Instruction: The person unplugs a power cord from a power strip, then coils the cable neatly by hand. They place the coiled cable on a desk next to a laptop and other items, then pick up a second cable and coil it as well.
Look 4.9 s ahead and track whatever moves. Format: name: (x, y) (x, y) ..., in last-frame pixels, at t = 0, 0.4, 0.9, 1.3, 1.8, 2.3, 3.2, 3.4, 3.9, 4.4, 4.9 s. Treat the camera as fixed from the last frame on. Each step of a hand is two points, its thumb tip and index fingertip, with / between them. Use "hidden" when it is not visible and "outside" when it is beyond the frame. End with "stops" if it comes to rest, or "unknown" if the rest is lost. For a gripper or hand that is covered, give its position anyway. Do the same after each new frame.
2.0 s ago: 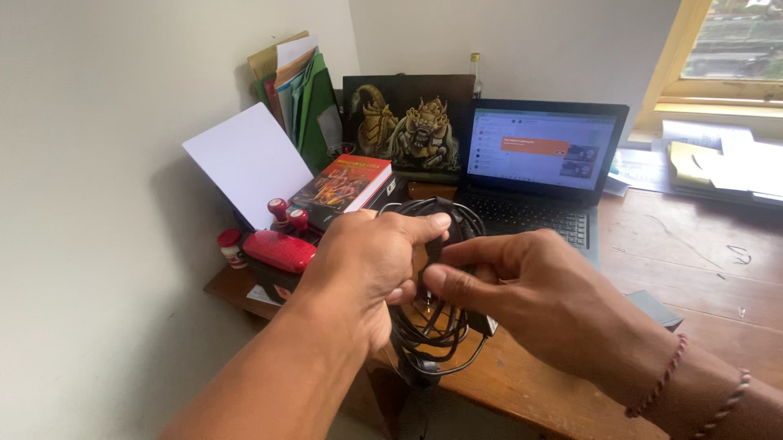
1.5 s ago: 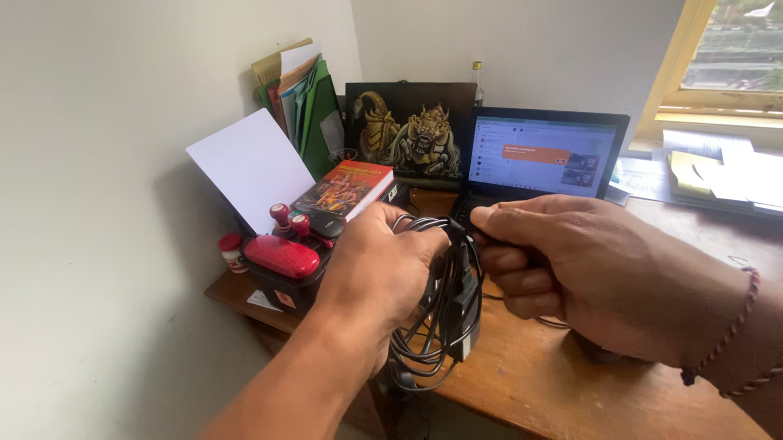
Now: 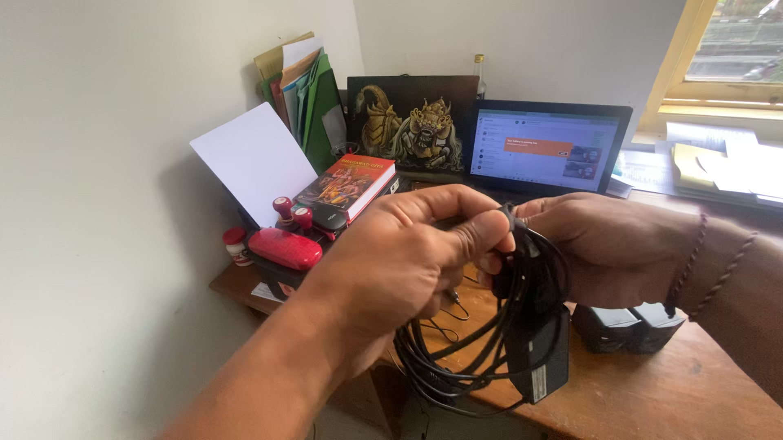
black laptop charger with coiled cable: (504, 320) (516, 333) (479, 332) (483, 339) (461, 335) (465, 345) (463, 310) (461, 313) (456, 319) (468, 308) (474, 334)
left hand: (499, 219)/(507, 247) (517, 219)/(526, 248) (465, 201)/(477, 225) (458, 211)/(471, 231) (441, 210)/(453, 228) (430, 216)/(447, 233) (447, 230)/(463, 230) (442, 225)/(423, 269) (442, 234)/(446, 278) (452, 271)/(460, 287) (458, 312)/(483, 304)
right hand: (505, 226)/(499, 245) (499, 241)/(492, 264) (474, 261)/(486, 240) (448, 274)/(475, 265) (440, 289)/(480, 263) (432, 273)/(455, 269) (480, 224)/(473, 229) (480, 224)/(468, 223) (475, 224)/(507, 206) (474, 246)/(493, 245) (477, 272)/(476, 288)

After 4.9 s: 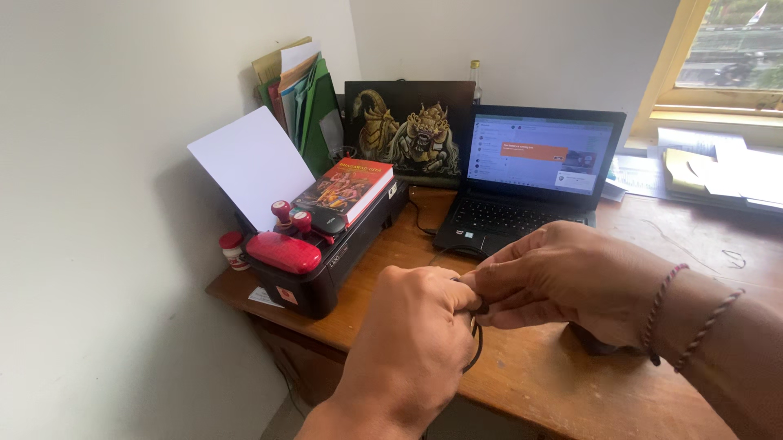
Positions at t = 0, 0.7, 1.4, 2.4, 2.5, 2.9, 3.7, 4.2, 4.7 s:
black laptop charger with coiled cable: (476, 336) (474, 323) (458, 340) (493, 349) (494, 348) (494, 349) (495, 350) (490, 344) (509, 370)
left hand: (461, 315)/(485, 306) (461, 291)/(463, 276) (467, 273)/(468, 253) (454, 224)/(465, 240) (449, 229)/(459, 233) (441, 227)/(445, 229) (447, 201)/(449, 203) (478, 181)/(485, 206) (550, 274)/(569, 275)
right hand: (478, 275)/(477, 291) (487, 259)/(474, 274) (484, 254)/(493, 253) (462, 241)/(442, 236) (456, 238)/(443, 251) (460, 260)/(465, 270) (472, 267)/(463, 272) (482, 212)/(470, 234) (554, 226)/(525, 244)

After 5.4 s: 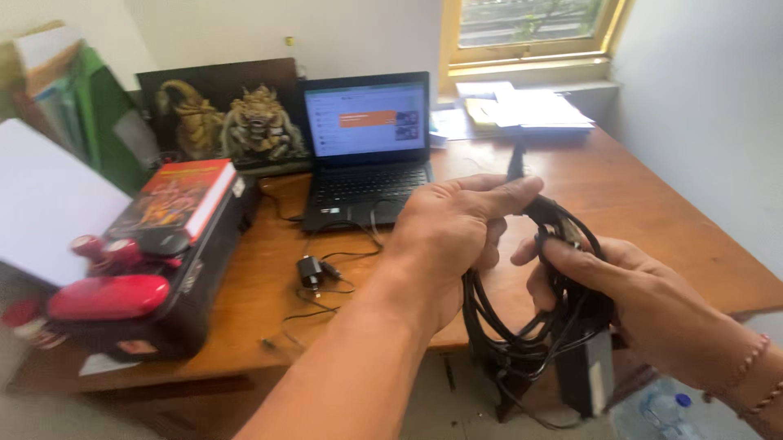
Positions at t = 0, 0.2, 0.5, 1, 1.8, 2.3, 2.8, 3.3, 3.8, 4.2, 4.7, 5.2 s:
black laptop charger with coiled cable: (551, 312) (603, 288) (624, 233) (615, 216) (596, 241) (608, 227) hidden hidden hidden hidden hidden hidden
left hand: (534, 178)/(537, 192) (561, 183)/(563, 187) (580, 170)/(573, 187) (570, 186)/(570, 192) (552, 227)/(548, 223) (553, 188)/(533, 194) (441, 225)/(415, 231) outside unknown
right hand: (556, 242)/(527, 262) (600, 232)/(582, 258) (614, 194)/(598, 218) (600, 188)/(593, 209) (592, 211)/(597, 225) (598, 187)/(585, 191) (468, 192)/(435, 207) outside outside outside outside outside

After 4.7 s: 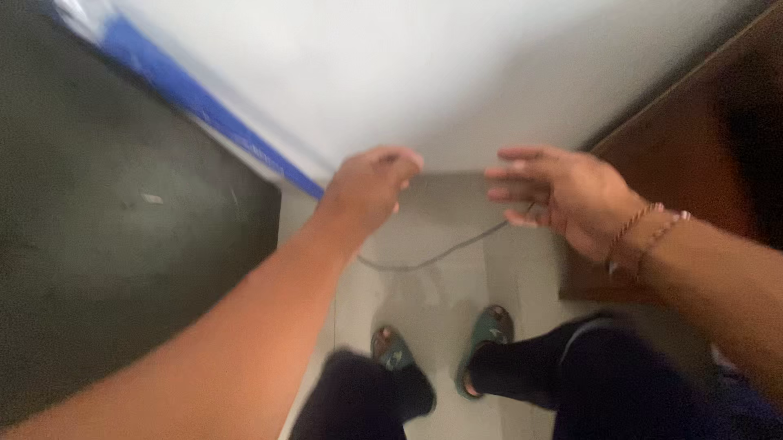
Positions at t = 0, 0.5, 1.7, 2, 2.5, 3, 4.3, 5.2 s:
thin black power cord with two-pin plug: (440, 255) (440, 255) (431, 287) (409, 273) (468, 202) (611, 122) (658, 35) outside
left hand: (415, 168)/(415, 174) (428, 212)/(423, 211) (409, 243)/(405, 243) (410, 245)/(405, 241) (443, 208)/(441, 233) (632, 104)/(577, 165) outside unknown
right hand: (518, 162)/(504, 157) (464, 222)/(456, 216) (439, 287)/(441, 288) (411, 277)/(414, 283) (503, 198)/(496, 215) (647, 138)/(607, 159) (595, 262)/(564, 287) (712, 141)/(673, 175)

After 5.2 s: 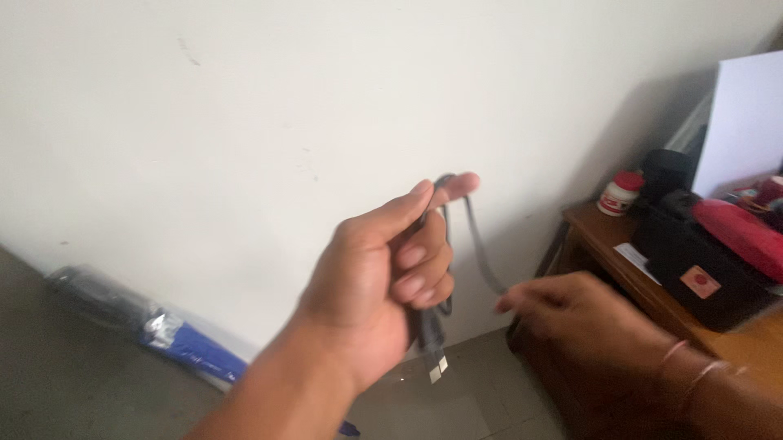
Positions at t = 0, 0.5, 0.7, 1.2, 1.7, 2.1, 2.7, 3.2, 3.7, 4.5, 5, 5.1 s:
thin black power cord with two-pin plug: (447, 263) (490, 285) (501, 301) (551, 293) (477, 230) (535, 282) (519, 245) (506, 224) (549, 260) (580, 260) (587, 274) (586, 274)
left hand: (438, 185)/(464, 227) (512, 257)/(524, 254) (535, 266)/(548, 304) (532, 206)/(538, 245) (460, 159)/(470, 187) (566, 219)/(554, 246) (526, 166)/(516, 203) (524, 172)/(545, 202) (560, 246)/(566, 264) (575, 228)/(578, 247) (567, 257)/(561, 270) (567, 260)/(561, 272)
right hand: (511, 301)/(508, 320) (511, 362)/(552, 385) (533, 309)/(547, 300) (572, 234)/(575, 273) (589, 278)/(579, 286) (559, 326)/(553, 321) (578, 218)/(569, 240) (530, 291)/(525, 295) (567, 264)/(575, 250) (611, 246)/(593, 266) (598, 281)/(629, 263) (603, 282)/(629, 256)

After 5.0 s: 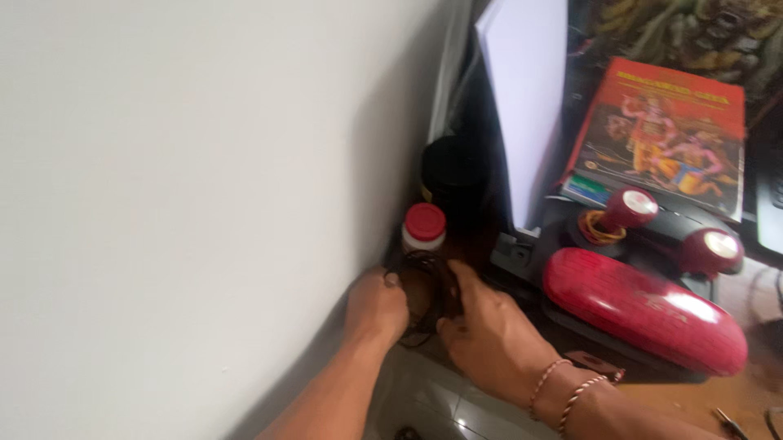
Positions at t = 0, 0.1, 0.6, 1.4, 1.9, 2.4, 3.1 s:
left hand: (390, 273)/(392, 284) (392, 273)/(393, 282) (414, 270)/(412, 275) (396, 279)/(410, 256) (370, 337)/(384, 342) (379, 315)/(391, 306) (365, 292)/(368, 288)
right hand: (443, 323)/(457, 260) (449, 327)/(454, 258) (453, 355)/(436, 281) (455, 323)/(437, 275) (453, 317)/(440, 275) (457, 320)/(443, 272) (449, 313)/(436, 271)

